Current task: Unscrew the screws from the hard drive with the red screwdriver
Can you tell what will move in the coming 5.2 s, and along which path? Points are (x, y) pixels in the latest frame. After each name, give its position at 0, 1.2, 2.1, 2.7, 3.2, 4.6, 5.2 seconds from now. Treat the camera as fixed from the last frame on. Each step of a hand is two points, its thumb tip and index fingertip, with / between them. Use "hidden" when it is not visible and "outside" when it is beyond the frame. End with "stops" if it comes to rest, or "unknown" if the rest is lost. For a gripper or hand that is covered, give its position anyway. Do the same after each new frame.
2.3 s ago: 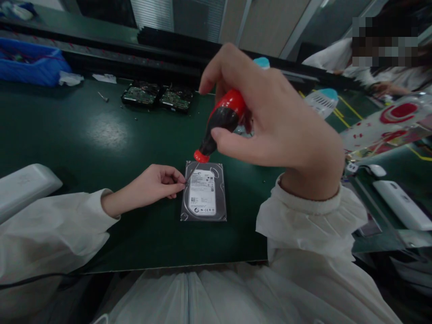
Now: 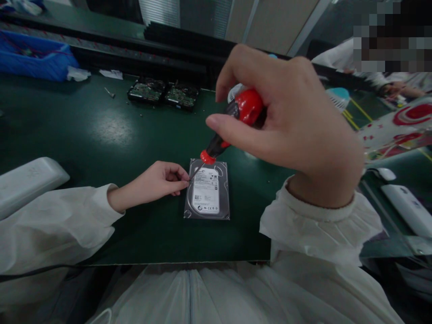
right hand: (212, 125)/(216, 106) (213, 132)/(214, 110) (227, 137)/(221, 105) (223, 118)/(220, 105) (219, 117)/(214, 111) (218, 106)/(218, 110) (212, 121)/(210, 104)

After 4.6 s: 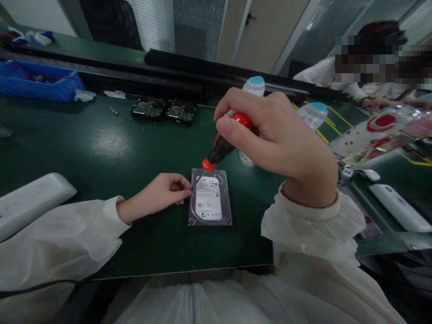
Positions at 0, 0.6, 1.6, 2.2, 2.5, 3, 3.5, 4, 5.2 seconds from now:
right hand: (220, 126)/(218, 127) (215, 137)/(212, 123) (212, 138)/(218, 127) (218, 147)/(213, 127) (225, 144)/(213, 124) (221, 131)/(216, 124) (218, 150)/(211, 122) (221, 134)/(213, 117) (226, 137)/(211, 115)

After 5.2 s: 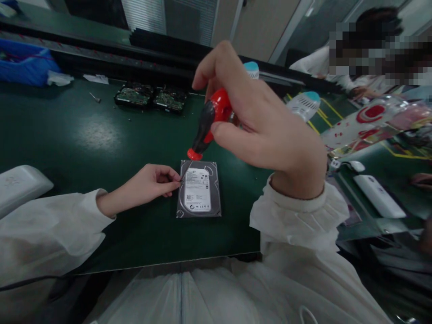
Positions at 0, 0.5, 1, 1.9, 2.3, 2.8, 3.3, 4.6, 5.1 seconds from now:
red and black screwdriver: (206, 128) (210, 134) (208, 136) (209, 139) (210, 139) (211, 132) (207, 133) (209, 136) (210, 137)
right hand: (208, 122)/(192, 97) (196, 110)/(192, 105) (205, 129)/(189, 104) (200, 131)/(191, 112) (195, 121)/(199, 114) (198, 117)/(197, 102) (193, 124)/(198, 114) (195, 131)/(203, 118) (207, 141)/(203, 119)

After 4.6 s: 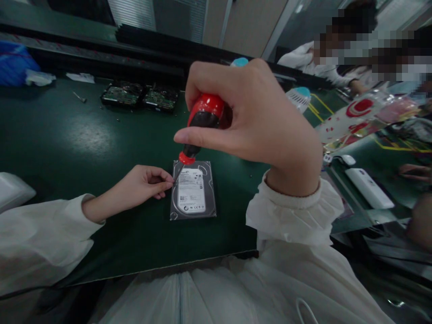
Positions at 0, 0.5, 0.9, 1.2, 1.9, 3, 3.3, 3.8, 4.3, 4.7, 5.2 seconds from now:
right hand: (179, 129)/(191, 115) (194, 140)/(190, 116) (197, 146)/(183, 113) (192, 150)/(182, 122) (188, 142)/(180, 108) (194, 132)/(182, 103) (202, 132)/(177, 105) (208, 131)/(177, 105) (209, 137)/(180, 114) (200, 133)/(179, 115) (195, 136)/(177, 106)

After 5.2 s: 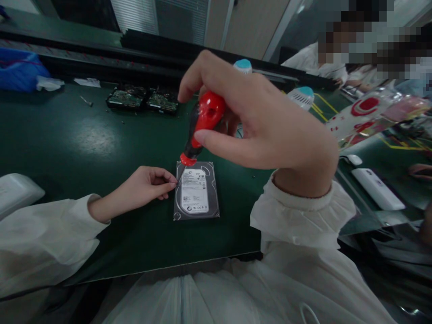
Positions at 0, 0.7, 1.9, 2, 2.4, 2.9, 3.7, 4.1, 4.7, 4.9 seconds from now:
right hand: (199, 136)/(181, 107) (197, 136)/(192, 120) (192, 117)/(199, 126) (189, 121)/(197, 124) (188, 130)/(203, 121) (180, 122)/(206, 125) (206, 133)/(187, 104) (200, 134)/(187, 104) (193, 125)/(190, 109) (192, 127)/(191, 116)

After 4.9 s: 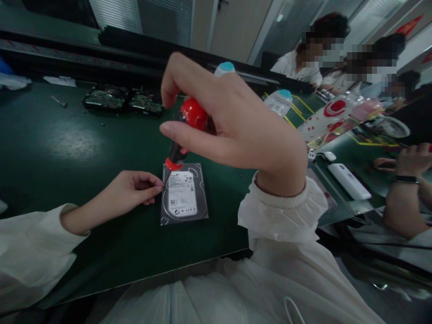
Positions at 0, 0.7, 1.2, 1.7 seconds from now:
right hand: (170, 129)/(170, 118) (176, 130)/(171, 117) (171, 115)/(172, 120) (180, 136)/(165, 117)

